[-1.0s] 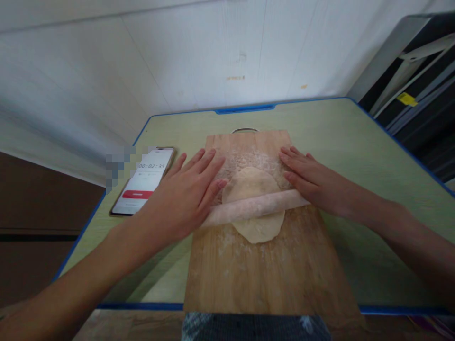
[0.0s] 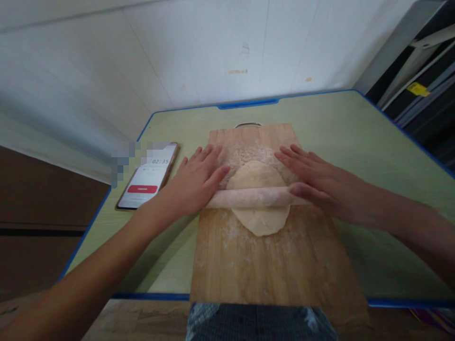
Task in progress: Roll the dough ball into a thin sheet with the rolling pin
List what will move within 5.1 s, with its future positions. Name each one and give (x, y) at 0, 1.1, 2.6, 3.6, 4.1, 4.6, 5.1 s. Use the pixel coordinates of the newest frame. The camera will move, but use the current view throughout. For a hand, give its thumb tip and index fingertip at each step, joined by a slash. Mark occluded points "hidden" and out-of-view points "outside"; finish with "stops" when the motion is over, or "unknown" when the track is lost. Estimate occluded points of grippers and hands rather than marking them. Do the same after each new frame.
wooden rolling pin: (255, 197) (253, 195) (256, 217) (255, 232) (255, 214) (254, 215) (256, 212)
left hand: (227, 169)/(221, 150) (231, 174)/(231, 158) (223, 208)/(221, 182) (229, 243)/(224, 203) (225, 215)/(220, 188) (226, 222)/(220, 193) (229, 220)/(220, 191)
right hand: (286, 189)/(273, 157) (283, 192)/(272, 156) (298, 230)/(295, 187) (307, 284)/(303, 217) (299, 246)/(295, 200) (304, 251)/(298, 204) (305, 245)/(300, 200)

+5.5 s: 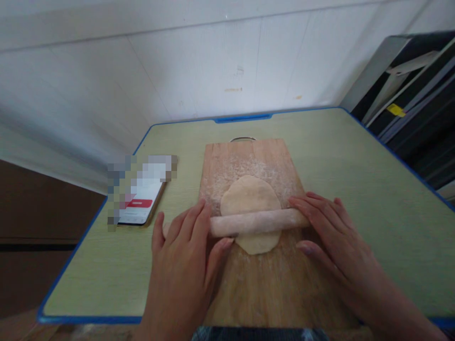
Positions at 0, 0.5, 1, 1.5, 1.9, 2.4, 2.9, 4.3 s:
wooden rolling pin: (250, 223) (252, 214) (252, 214) (251, 196) (251, 210) (251, 204) (251, 196) (249, 192)
flattened pale dough: (251, 213) (253, 214) (253, 215) (252, 212) (252, 214) (252, 213) (252, 212) (252, 204)
left hand: (225, 238)/(217, 211) (226, 213)/(217, 190) (229, 207)/(216, 186) (233, 178)/(232, 160) (235, 206)/(227, 177) (237, 190)/(235, 169) (238, 185)/(236, 166) (232, 181)/(234, 167)
right hand: (296, 246)/(290, 207) (289, 227)/(283, 198) (286, 237)/(286, 198) (279, 198)/(272, 171) (280, 232)/(272, 184) (279, 215)/(270, 179) (271, 200)/(268, 171) (261, 184)/(256, 160)

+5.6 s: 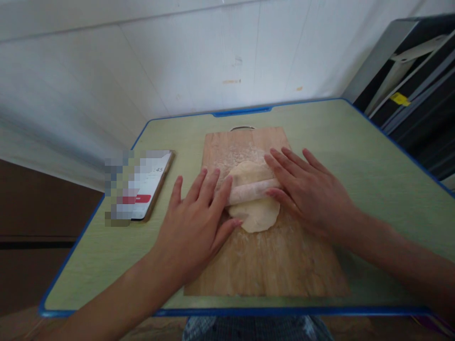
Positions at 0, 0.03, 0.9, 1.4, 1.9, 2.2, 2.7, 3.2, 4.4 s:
wooden rolling pin: (249, 192) (249, 190) (247, 181) (247, 184) (246, 180) (248, 191) (242, 161) (242, 162) (244, 166)
left hand: (241, 212)/(232, 178) (241, 207)/(231, 174) (234, 169)/(231, 154) (232, 171)/(232, 155) (229, 172)/(228, 162) (235, 214)/(235, 183) (234, 148)/(232, 137) (235, 149)/(232, 144) (236, 153)/(231, 148)
right hand: (268, 188)/(266, 158) (264, 187)/(263, 155) (256, 179)/(252, 150) (258, 186)/(250, 152) (266, 185)/(255, 165) (272, 196)/(259, 174) (248, 160)/(243, 139) (249, 162)/(246, 141) (250, 171)/(249, 148)

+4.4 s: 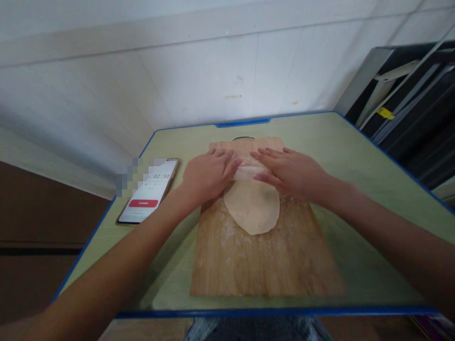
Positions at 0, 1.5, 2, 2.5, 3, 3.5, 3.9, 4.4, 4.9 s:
wooden rolling pin: (246, 173) (247, 161) (244, 160) (244, 159) (245, 176) (243, 160) (244, 173) (246, 184) (244, 188)
left hand: (238, 161)/(234, 156) (236, 142)/(231, 147) (234, 144)/(230, 148) (235, 143)/(229, 148) (235, 184)/(230, 161) (233, 149)/(230, 147) (237, 188)/(226, 173) (239, 204)/(231, 180) (244, 207)/(233, 178)
right hand: (252, 178)/(250, 157) (252, 149)/(253, 143) (249, 153)/(251, 148) (252, 149)/(251, 151) (260, 201)/(261, 168) (253, 158)/(252, 150) (266, 193)/(264, 167) (266, 174)/(262, 170) (255, 162)/(248, 155)

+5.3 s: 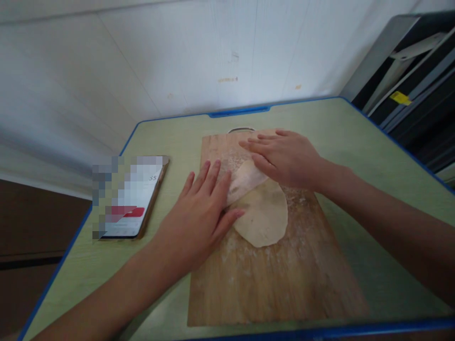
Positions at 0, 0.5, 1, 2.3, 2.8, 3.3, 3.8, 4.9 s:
wooden rolling pin: (245, 185) (247, 185) (245, 184) (244, 180) (241, 175) (240, 173) (241, 176) (237, 175)
left hand: (244, 208)/(232, 174) (247, 212)/(237, 177) (241, 208)/(236, 177) (245, 202)/(235, 173) (235, 193)/(233, 171) (238, 190)/(232, 168) (242, 192)/(236, 169) (239, 189)/(230, 165)
right hand: (250, 154)/(240, 145) (252, 153)/(236, 139) (249, 152)/(234, 135) (239, 152)/(226, 133) (232, 152)/(224, 134) (227, 151)/(222, 133) (226, 153)/(222, 133) (226, 153)/(222, 138)

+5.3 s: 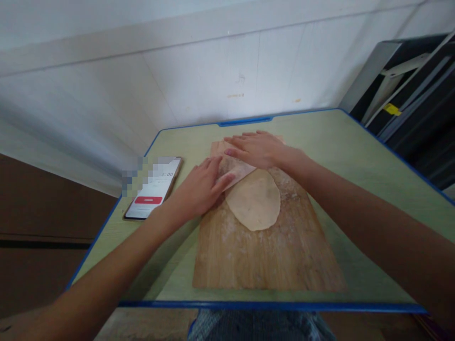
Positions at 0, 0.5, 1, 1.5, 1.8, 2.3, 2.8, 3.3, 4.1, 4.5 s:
wooden rolling pin: (240, 171) (239, 173) (237, 177) (237, 177) (234, 172) (237, 180) (237, 179) (228, 166) (248, 191) (254, 193)
left hand: (237, 180)/(231, 165) (234, 179)/(227, 173) (234, 186)/(225, 174) (239, 190)/(227, 169) (233, 181)/(229, 172) (242, 194)/(231, 170) (245, 197)/(230, 167) (217, 165)/(216, 165) (239, 214)/(235, 181) (242, 172)/(241, 164)
right hand: (227, 154)/(226, 145) (228, 152)/(227, 147) (231, 152)/(226, 150) (229, 149)/(224, 145) (225, 146)/(219, 143) (228, 155)/(220, 145) (229, 154)/(221, 141) (220, 154)/(218, 144) (281, 204)/(263, 186) (281, 204)/(272, 185)

